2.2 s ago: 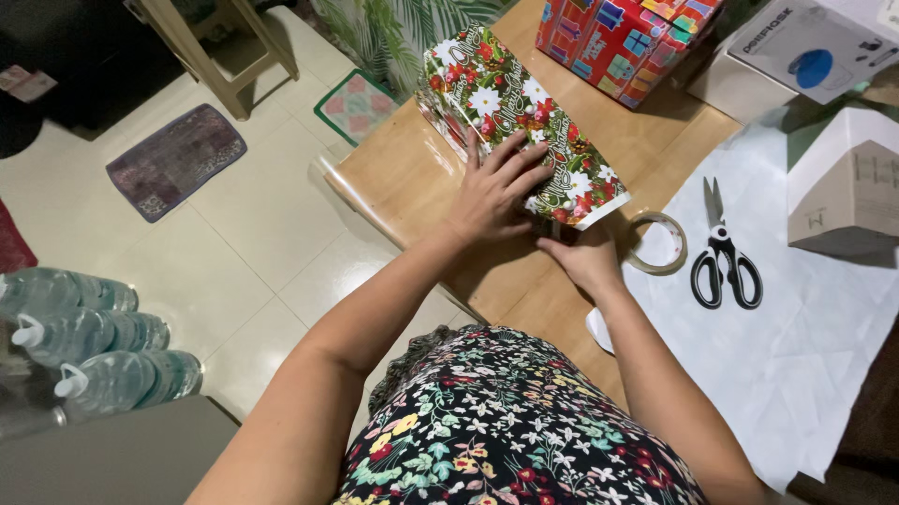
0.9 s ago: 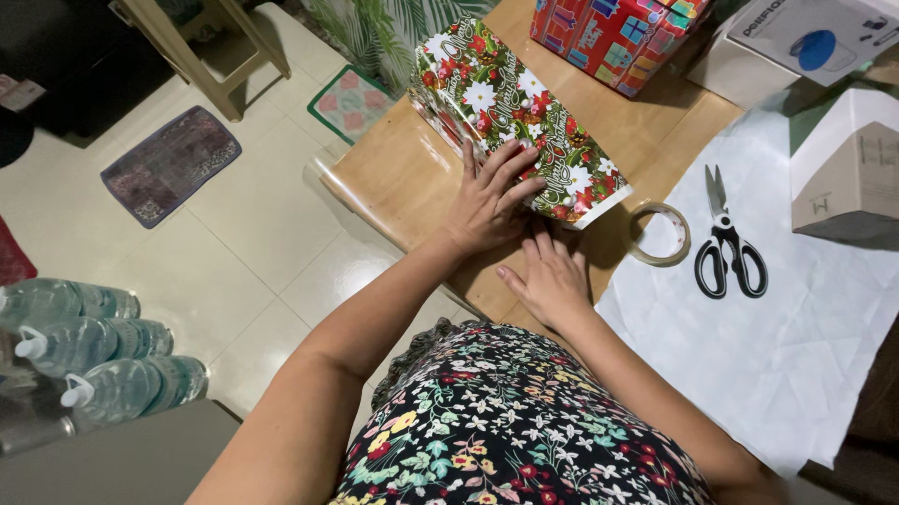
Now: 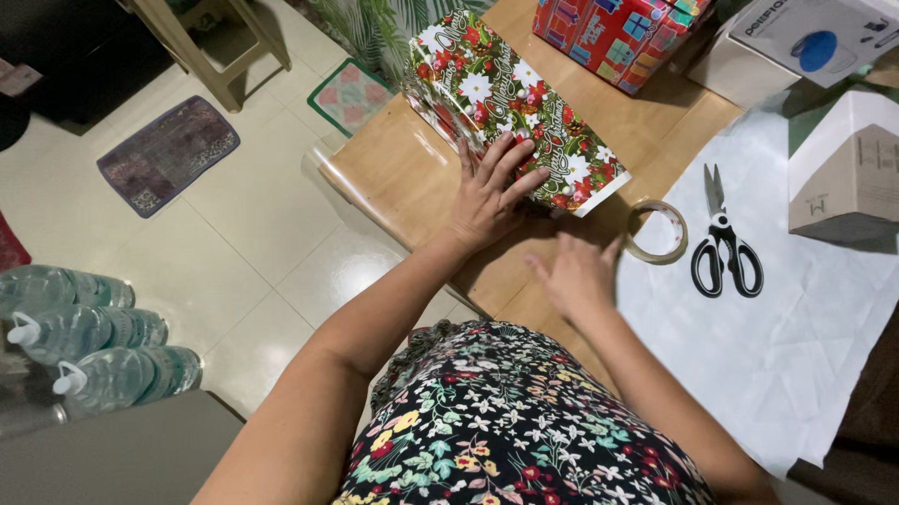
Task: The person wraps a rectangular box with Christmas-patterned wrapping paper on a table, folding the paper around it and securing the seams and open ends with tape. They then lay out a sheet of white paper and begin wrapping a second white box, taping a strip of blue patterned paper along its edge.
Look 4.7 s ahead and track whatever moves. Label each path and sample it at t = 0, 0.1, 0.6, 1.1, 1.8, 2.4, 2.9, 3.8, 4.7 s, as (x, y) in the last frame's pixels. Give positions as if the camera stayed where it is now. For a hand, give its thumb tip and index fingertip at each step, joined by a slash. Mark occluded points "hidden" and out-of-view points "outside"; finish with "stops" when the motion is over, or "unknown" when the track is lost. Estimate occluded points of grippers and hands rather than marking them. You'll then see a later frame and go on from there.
box in floral Christmas wrapping paper: (511, 112) (511, 114) (512, 113) (511, 115) (507, 106) (514, 107) (516, 109) (518, 107) (518, 95)
left hand: (527, 206)/(544, 169) (527, 201)/(543, 163) (538, 206)/(544, 164) (544, 209)/(551, 162) (538, 191)/(544, 155) (536, 198)/(556, 162) (548, 180)/(561, 152) (530, 191)/(554, 161) (513, 216)/(499, 202)
right hand: (531, 260)/(567, 239) (539, 253)/(567, 236) (551, 199)/(549, 165) (609, 192)/(595, 169) (546, 217)/(550, 207) (603, 185)/(592, 178) (565, 185)/(553, 191) (627, 200)/(626, 176) (553, 179)/(539, 133)

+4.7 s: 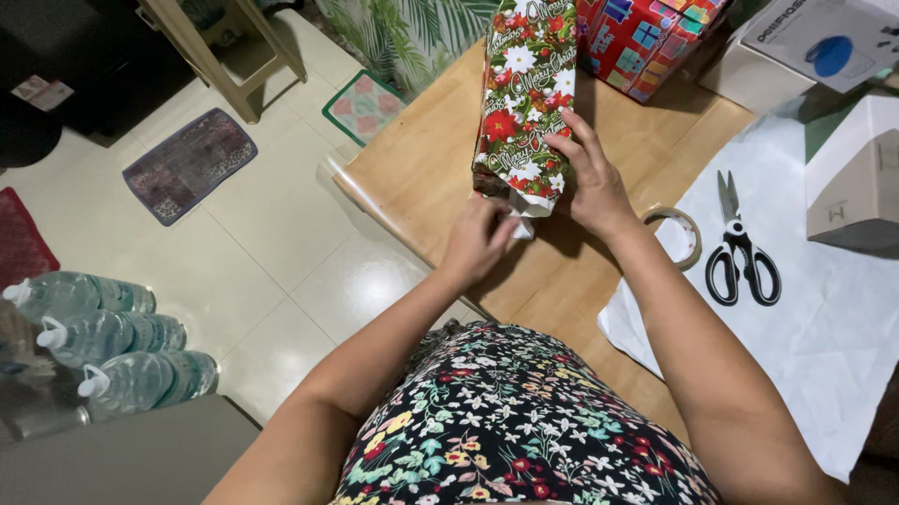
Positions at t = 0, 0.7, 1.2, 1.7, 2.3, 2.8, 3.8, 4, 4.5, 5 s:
left hand: (523, 219)/(509, 205) (530, 222)/(505, 195) (512, 195)/(498, 201) (504, 202)/(481, 213) (565, 251)/(529, 226) (531, 226)/(513, 212) (520, 182)/(516, 170) (492, 188)/(495, 184) (502, 171)/(513, 151) (508, 163)/(507, 144)
right hand: (564, 181)/(549, 135) (547, 156)/(547, 130) (550, 155)/(549, 125) (538, 156)/(544, 121) (531, 154)/(545, 124) (548, 168)/(547, 134) (553, 163)/(540, 135) (545, 173)/(537, 136) (546, 164)/(536, 141) (507, 193)/(499, 177)

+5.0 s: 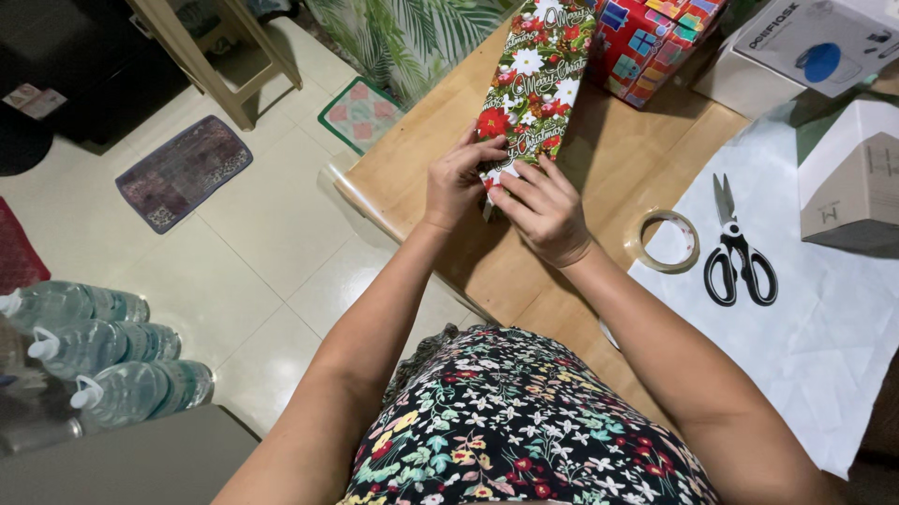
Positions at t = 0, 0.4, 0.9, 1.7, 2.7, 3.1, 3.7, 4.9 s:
box in floral Christmas wrapping paper: (530, 101) (527, 105) (530, 104) (527, 104) (538, 116) (534, 121) (539, 122) (532, 131)
left hand: (501, 170)/(501, 152) (448, 169)/(446, 150) (497, 171)/(460, 158) (475, 181)/(453, 168) (476, 207)/(483, 198) (474, 221)/(481, 213) (491, 221)/(492, 206) (491, 255)/(469, 238)
right hand: (501, 200)/(494, 185) (522, 186)/(508, 166) (523, 178)/(512, 165) (530, 168)/(508, 147) (584, 222)/(580, 213) (600, 228)/(588, 215) (592, 247)/(591, 230) (561, 209)/(564, 205)

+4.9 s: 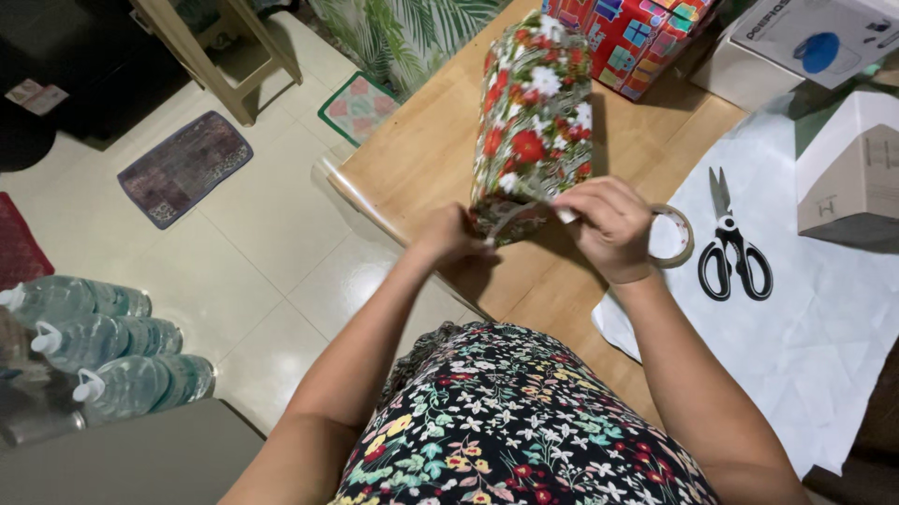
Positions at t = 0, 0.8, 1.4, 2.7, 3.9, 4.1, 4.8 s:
box in floral Christmas wrapping paper: (531, 123) (513, 130) (517, 130) (511, 118) (515, 116) (514, 113) (507, 105)
left hand: (491, 249)/(468, 233) (491, 212)/(488, 204) (498, 219)/(493, 201) (512, 221)/(499, 203) (509, 216)/(514, 205) (506, 214)/(515, 202) (510, 206)/(512, 199)
right hand: (560, 202)/(563, 198) (559, 208)/(555, 199) (547, 193)/(539, 181) (528, 202)/(545, 160) (519, 257)/(512, 248) (520, 251)/(513, 241) (533, 198)/(541, 183)

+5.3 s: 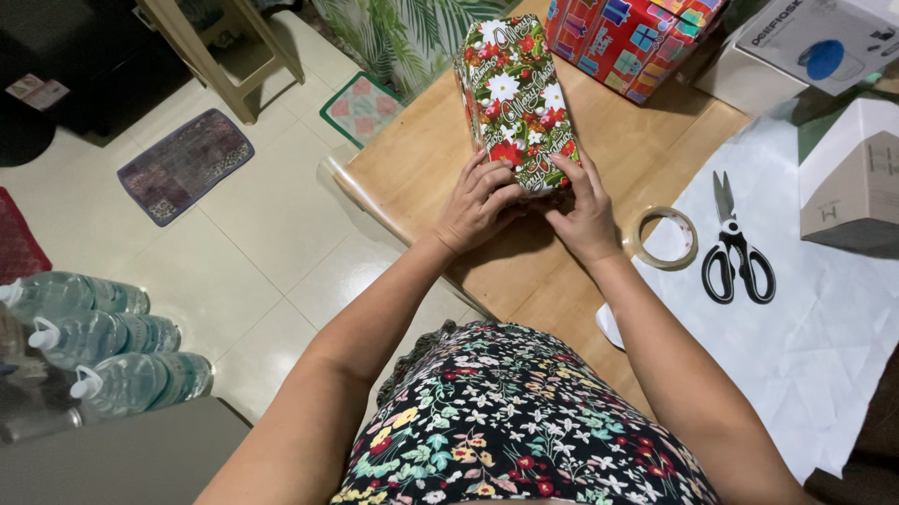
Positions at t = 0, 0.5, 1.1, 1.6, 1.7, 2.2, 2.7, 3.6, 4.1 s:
roll of clear tape: (664, 237) (665, 230) (639, 230) (634, 240) (636, 241) stops
black-and-white handled scissors: (730, 237) (730, 237) (730, 237) (730, 237) (730, 237) (730, 237) (745, 215) (741, 231) (741, 229)
left hand: (519, 210)/(522, 189) (574, 254)/(585, 242) (611, 213)/(607, 193) (619, 199)/(620, 206) (624, 200)/(624, 205) (638, 233)/(645, 200) (641, 213)/(646, 176) (643, 224)/(659, 192) (642, 227)/(655, 184)
right hand: (538, 206)/(559, 151) (698, 206)/(703, 198) (661, 219)/(664, 216) (640, 232)/(637, 230) (640, 231)/(636, 230) (663, 242)/(664, 234) (720, 252)/(753, 207) (722, 279)/(720, 230) (725, 274)/(736, 230)

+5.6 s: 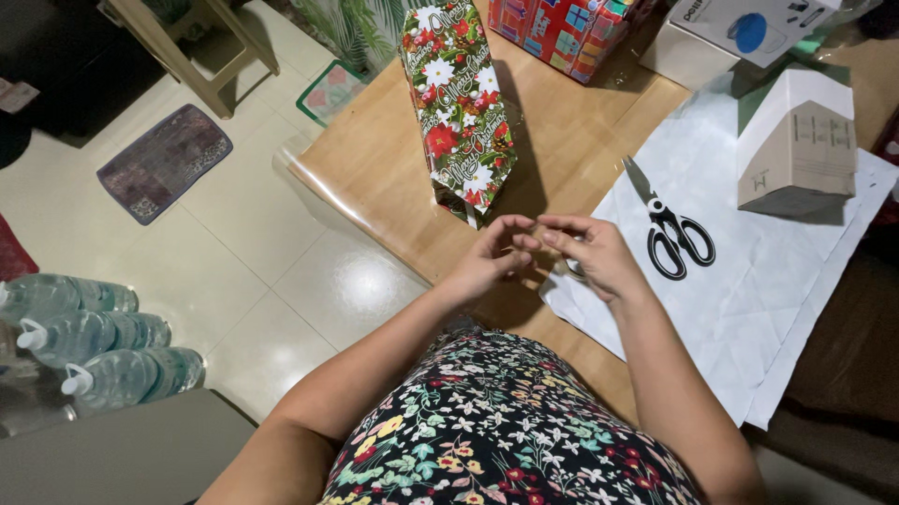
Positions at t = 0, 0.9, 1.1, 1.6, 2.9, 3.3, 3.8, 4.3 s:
roll of clear tape: (579, 261) (579, 261) (579, 261) (579, 261) (579, 261) (599, 249) (598, 250) (596, 258)
left hand: (526, 256)/(530, 229) (497, 200)/(492, 121) (491, 193)/(495, 133) (487, 186)/(497, 135) (496, 186)/(503, 128) (535, 221)/(545, 191) (562, 234)/(560, 227) (577, 233)/(570, 228)
right hand: (551, 236)/(544, 223) (560, 204)/(554, 200) (528, 205)/(526, 201) (501, 193)/(503, 194) (539, 188)/(555, 172) (605, 234)/(605, 217) (604, 238)/(605, 225) (595, 245)/(590, 231)

